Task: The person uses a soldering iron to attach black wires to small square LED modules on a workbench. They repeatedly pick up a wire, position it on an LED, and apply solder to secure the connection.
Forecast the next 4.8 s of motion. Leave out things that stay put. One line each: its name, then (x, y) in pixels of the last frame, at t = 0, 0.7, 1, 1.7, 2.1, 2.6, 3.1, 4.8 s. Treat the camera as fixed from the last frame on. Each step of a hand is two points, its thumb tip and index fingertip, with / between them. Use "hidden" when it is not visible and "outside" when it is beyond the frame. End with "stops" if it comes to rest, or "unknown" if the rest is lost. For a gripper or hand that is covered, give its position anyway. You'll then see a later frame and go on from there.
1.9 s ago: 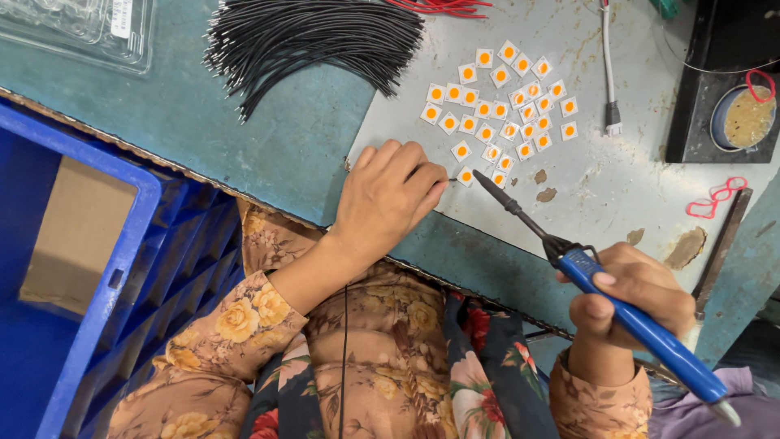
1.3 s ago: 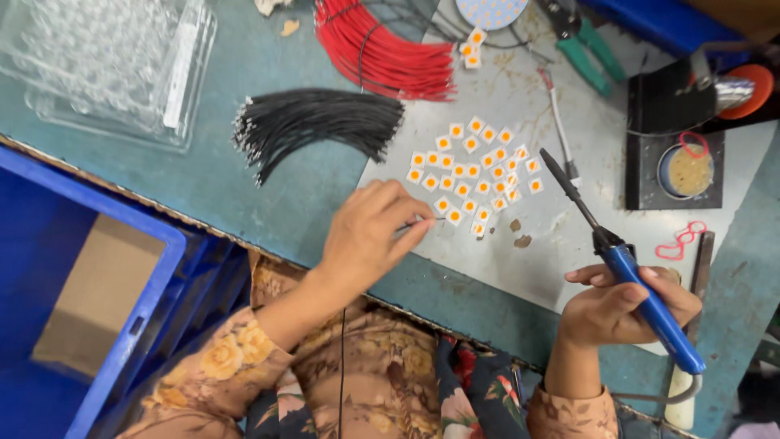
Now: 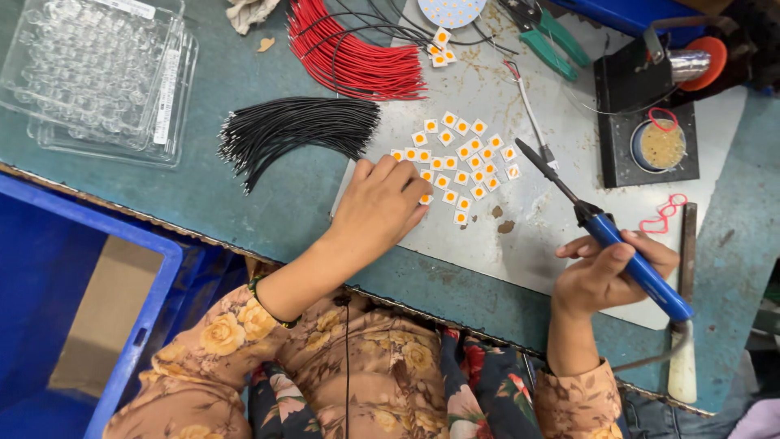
blue soldering iron: (603, 230) (603, 223) (597, 221) (598, 223) (599, 232) (598, 237) (586, 251) (499, 276)
black wire: hidden hidden hidden hidden hidden hidden (330, 187) (338, 227)
square LED module: (425, 198) (417, 217) stops
left hand: (426, 212)/(428, 194) (421, 226)/(417, 215) (423, 226)/(422, 220) (343, 141)/(339, 112) (355, 139)/(349, 130) (355, 137)/(350, 130) (373, 186)/(370, 177) (398, 231)/(396, 224)
right hand: (626, 251)/(630, 241) (628, 237)/(632, 230) (625, 231)/(629, 224) (624, 238)/(630, 232) (629, 251)/(631, 242) (628, 261)/(628, 248) (615, 279)/(622, 263) (508, 292)/(528, 272)

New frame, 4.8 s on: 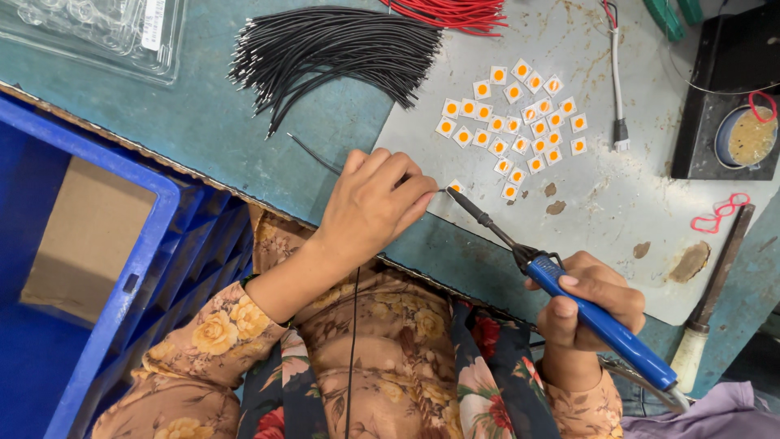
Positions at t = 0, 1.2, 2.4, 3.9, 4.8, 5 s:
blue soldering iron: (548, 274) (558, 277) (680, 244) (674, 238) (660, 237) (658, 237)
black wire: (357, 182) (356, 181) outside hidden hidden hidden
square LED module: (456, 189) (456, 189) outside hidden hidden hidden
square LED module: (503, 166) (503, 166) (503, 166) (476, 171) (466, 177) (466, 177)
square LED module: (517, 176) (517, 176) (517, 176) (493, 191) (485, 202) (485, 202)
left hand: (430, 197)/(431, 189) (431, 191)/(428, 184) outside (452, 168)/(482, 171) (371, 83)/(370, 59) (378, 73)/(376, 62)
right hand: (561, 299)/(584, 274) (577, 305)/(596, 281) (694, 278)/(695, 264) (693, 269)/(694, 252) (684, 267)/(687, 253) (682, 268)/(684, 254)

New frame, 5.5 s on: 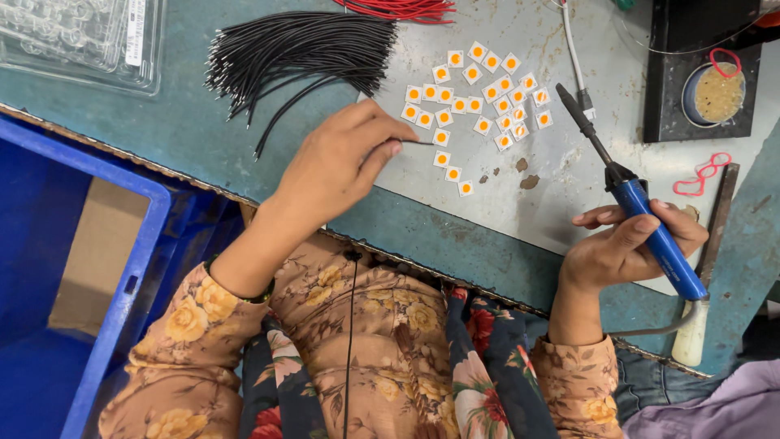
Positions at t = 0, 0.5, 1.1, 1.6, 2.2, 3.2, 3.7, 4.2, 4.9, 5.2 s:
blue soldering iron: (630, 195) (632, 194) (633, 198) (631, 198) (629, 196) (537, 254) (535, 250) (524, 245) (560, 252) (559, 247)
black wire: (360, 140) (395, 137) (375, 151) (345, 159) (340, 162) (352, 149) stops
square LED module: (441, 159) (442, 158) (442, 175) stops
left hand: (396, 143)/(406, 134) (435, 170)/(441, 148) (426, 164)/(430, 144) (406, 164)/(425, 148) (404, 169)/(402, 162) (422, 174)/(422, 168) stops
right hand: (650, 219)/(657, 212) (652, 222)/(658, 212) (654, 218)/(660, 210) (655, 219)/(661, 211) (651, 219)/(661, 210) (552, 280)/(574, 258) (546, 273)/(570, 251) (530, 264)/(552, 244) (580, 278)/(612, 260) (576, 276)/(610, 255)

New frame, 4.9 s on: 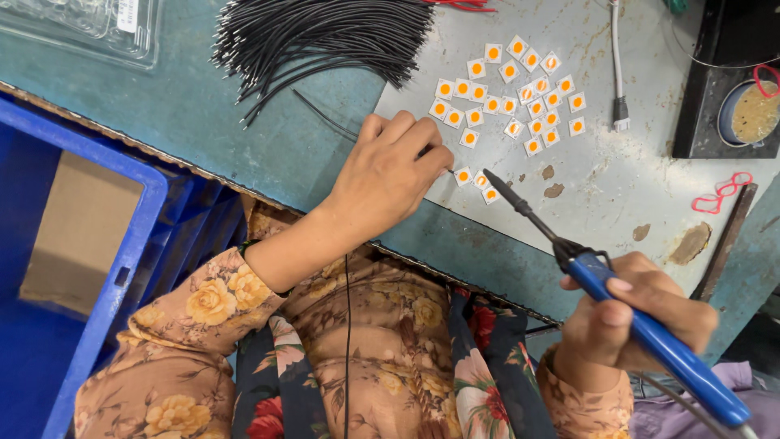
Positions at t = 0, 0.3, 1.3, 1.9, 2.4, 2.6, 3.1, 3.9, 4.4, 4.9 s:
blue soldering iron: (592, 273) (589, 266) (713, 246) (720, 239) (712, 233) (710, 233) (690, 248) (657, 250) (614, 259) (558, 257)
black wire: (367, 144) (366, 144) outside hidden hidden hidden hidden hidden hidden hidden
black wire: hidden hidden hidden hidden hidden hidden (335, 89) (349, 129) (363, 152) (359, 154)
black wire: hidden hidden hidden hidden hidden hidden (353, 88) (385, 115) stops
square LED module: (463, 177) (464, 176) outside hidden hidden hidden hidden hidden hidden hidden
square LED module: (491, 195) (491, 195) (491, 195) (496, 198) (468, 176) stops
left hand: (440, 169)/(444, 166) (440, 169)/(442, 167) outside (489, 214)/(509, 191) (433, 127)/(455, 107) (381, 61)/(384, 36) (404, 106)/(403, 94) (417, 150)/(420, 136) (431, 168)/(430, 158) (426, 168)/(427, 160)
right hand: (616, 307)/(645, 286) (609, 303)/(641, 279) (736, 285)/(731, 266) (760, 273)/(752, 254) (753, 265)/(742, 250) (747, 270)/(737, 252) (715, 289)/(722, 264) (683, 291)/(698, 266) (634, 298)/(655, 270) (570, 284)/(589, 264)

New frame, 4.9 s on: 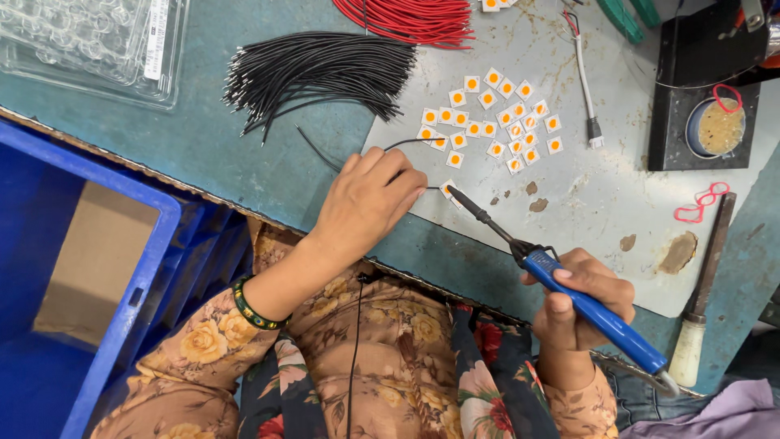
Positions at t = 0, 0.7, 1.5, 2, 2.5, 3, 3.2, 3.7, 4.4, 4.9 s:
blue soldering iron: (545, 267) (533, 262) (532, 261) (520, 260) (671, 260) (679, 278) (673, 266) (689, 282) stops
black wire: (361, 183) (359, 184) (357, 183) (357, 182) (382, 135) hidden hidden hidden hidden hidden
square LED module: (447, 189) (447, 189) (447, 189) (447, 189) (471, 138) hidden hidden hidden hidden hidden
left hand: (421, 193)/(421, 186) (421, 192)/(419, 186) (422, 190)/(415, 183) (422, 188)/(416, 182) (434, 142)/(427, 129) unknown
right hand: (557, 292)/(574, 272) (547, 289)/(565, 268) (543, 286)/(561, 267) (534, 279)/(553, 265) (708, 303)/(718, 281) (716, 322)/(719, 297) (714, 307)/(719, 284) (739, 320)/(736, 298) (722, 321)/(726, 301) (723, 321)/(725, 301)

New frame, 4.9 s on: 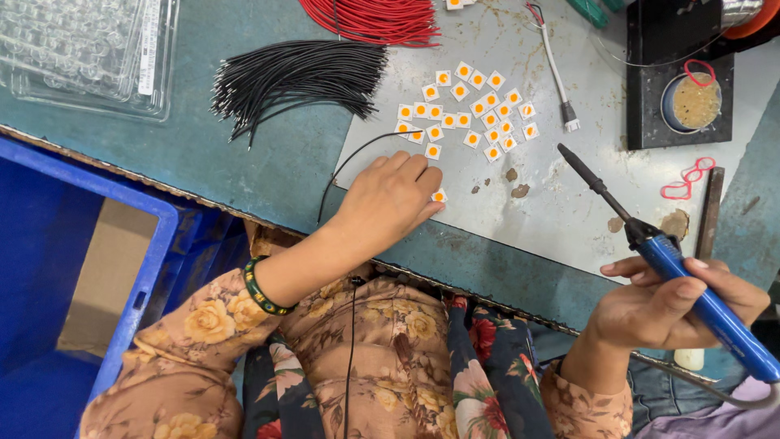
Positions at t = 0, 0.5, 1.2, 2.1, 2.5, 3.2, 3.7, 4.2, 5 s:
blue soldering iron: (661, 254) (658, 257) (615, 251) (531, 257) (528, 257) (514, 256) (526, 258) (547, 252) (639, 261)
black wire: (357, 150) (364, 151) (358, 178) (361, 182) (361, 184) (359, 184) (358, 185) (359, 185) outside
square LED module: (439, 196) (444, 196) (444, 196) (444, 196) (444, 196) (444, 196) (444, 196) (444, 198) outside
left hand: (437, 210)/(428, 187) (409, 151)/(406, 129) (421, 185)/(423, 180) (422, 191)/(421, 184) (417, 193)/(423, 185) (415, 194)/(425, 184) (417, 196)/(424, 186) (417, 195)/(425, 187) outside
right hand: (695, 287)/(704, 271) (700, 285)/(715, 270) (643, 282)/(661, 263) (545, 280)/(563, 261) (540, 279)/(557, 260) (522, 274)/(543, 259) (532, 283)/(558, 262) (561, 281)/(584, 260) (668, 296)/(668, 273)

